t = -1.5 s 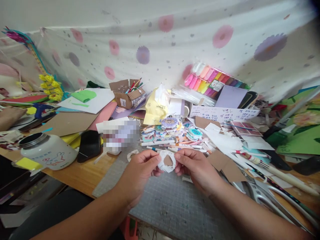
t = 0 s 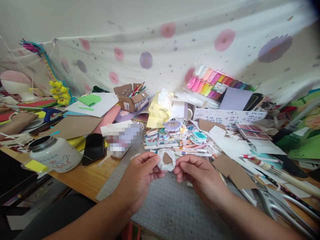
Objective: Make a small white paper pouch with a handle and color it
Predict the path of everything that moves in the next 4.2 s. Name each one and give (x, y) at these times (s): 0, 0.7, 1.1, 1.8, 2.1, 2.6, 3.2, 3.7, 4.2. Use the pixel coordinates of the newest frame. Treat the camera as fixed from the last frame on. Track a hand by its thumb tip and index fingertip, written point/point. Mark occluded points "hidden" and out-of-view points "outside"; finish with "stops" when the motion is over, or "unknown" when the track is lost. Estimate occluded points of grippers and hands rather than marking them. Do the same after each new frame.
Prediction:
white paper-wrapped cardboard disc: (167, 159) (169, 160) (173, 161) (177, 178) (188, 157) (207, 159) (186, 182) (179, 190) (182, 193)
white paper-wrapped cardboard disc: (135, 157) (135, 157) (135, 157) (135, 157) (135, 157) (137, 161) (144, 165) (152, 167) (149, 164)
left hand: (162, 155)/(162, 160) (164, 158)/(163, 163) (167, 161)/(167, 168) (168, 172)/(174, 182) (128, 162)/(126, 160) (136, 168)/(134, 162) (142, 173)/(145, 157) (154, 177)/(154, 160) (150, 174)/(150, 156)
right hand: (179, 162)/(177, 165) (185, 163)/(182, 163) (180, 164)/(184, 168) (176, 202)/(170, 165) (192, 164)/(184, 147) (212, 164)/(200, 151) (187, 204)/(183, 173) (184, 216)/(176, 180) (160, 175)/(162, 172)

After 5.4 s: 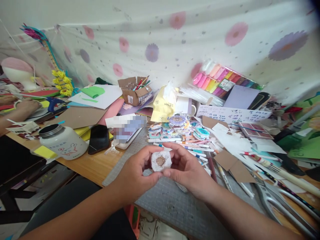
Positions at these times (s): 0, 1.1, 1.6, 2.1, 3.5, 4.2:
white paper-wrapped cardboard disc: (161, 161) (167, 160) (164, 167) (162, 167) (163, 165) (164, 162)
blue hot glue gun: hidden hidden (278, 183) (212, 177) (213, 179) (210, 176)
left hand: (164, 171)/(165, 152) (171, 169)/(167, 150) (166, 185)/(169, 152) (162, 184)/(169, 155) (166, 178)/(169, 155) (167, 176)/(168, 154)

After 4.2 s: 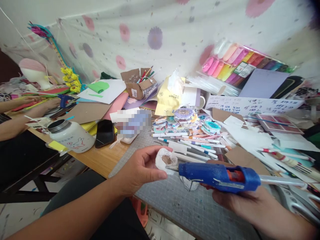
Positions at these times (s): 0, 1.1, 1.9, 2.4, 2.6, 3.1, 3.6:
white paper-wrapped cardboard disc: (166, 161) (170, 166) (169, 164) (165, 160) (165, 160) (164, 160) (167, 163)
blue hot glue gun: (220, 177) (219, 180) (229, 178) (222, 177) (227, 176) (224, 173) (227, 174)
left hand: (170, 177)/(172, 151) (173, 185)/(176, 156) (171, 182)/(174, 153) (169, 175)/(170, 149) (169, 175)/(170, 149) (168, 176)/(170, 149) (171, 180)/(173, 151)
right hand: (213, 190)/(210, 192) (215, 192)/(211, 195) (221, 188)/(221, 198) (219, 185)/(213, 190) (220, 184)/(216, 192) (222, 183)/(206, 180) (220, 184)/(213, 189)

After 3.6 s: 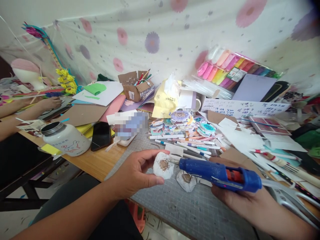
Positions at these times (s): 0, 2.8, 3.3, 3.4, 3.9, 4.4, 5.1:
white paper-wrapped cardboard disc: (186, 179) (186, 179) (186, 179) (186, 179) (186, 179) (183, 174) (176, 158)
white paper-wrapped cardboard disc: (163, 165) hidden hidden hidden (158, 161) (153, 156) (158, 160)
blue hot glue gun: (220, 175) outside outside outside hidden hidden hidden
right hand: (215, 185)/(208, 190) (314, 208)/(309, 204) outside outside (222, 210)/(219, 186) (191, 185)/(183, 168) (183, 167)/(175, 146)

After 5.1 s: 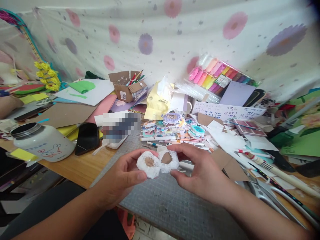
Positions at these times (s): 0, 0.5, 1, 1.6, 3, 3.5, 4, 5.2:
white paper-wrapped cardboard disc: (168, 161) (173, 159) (169, 161) (163, 167) (159, 168) (161, 166) (161, 167) (154, 169)
white paper-wrapped cardboard disc: (149, 164) (151, 166) (153, 165) (154, 165) (159, 163) (161, 165) (160, 167) (154, 168)
left hand: (149, 173)/(157, 154) (152, 175)/(159, 153) (159, 178)/(157, 152) (162, 181)/(163, 153) (161, 171)/(157, 170) (161, 169)/(157, 170) (161, 169)/(157, 172) (155, 167)/(156, 169)
right hand: (174, 170)/(166, 149) (175, 170)/(169, 150) (171, 174)/(170, 151) (165, 180)/(162, 165) (164, 169)/(168, 169) (165, 162)/(168, 164) (165, 163)/(166, 169) (169, 166)/(163, 158)

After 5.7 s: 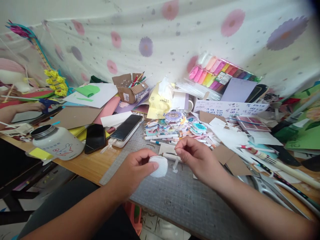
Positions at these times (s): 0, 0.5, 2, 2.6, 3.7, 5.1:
white paper-wrapped cardboard disc: (158, 166) (148, 154) (158, 160) (157, 159) (163, 166) (153, 150)
white paper-wrapped cardboard disc: (158, 165) (148, 154) (158, 159) (157, 159) (163, 163) (153, 150)
left hand: (160, 163)/(161, 165) (153, 150)/(154, 149) (157, 151)/(164, 155) (155, 153)/(162, 158) (163, 167)/(157, 173) (152, 150)/(152, 149)
right hand: (177, 150)/(178, 155) (191, 150)/(188, 157) (169, 171)/(156, 159) (176, 175)/(164, 171) (164, 163)/(168, 164) (236, 130)/(233, 130)

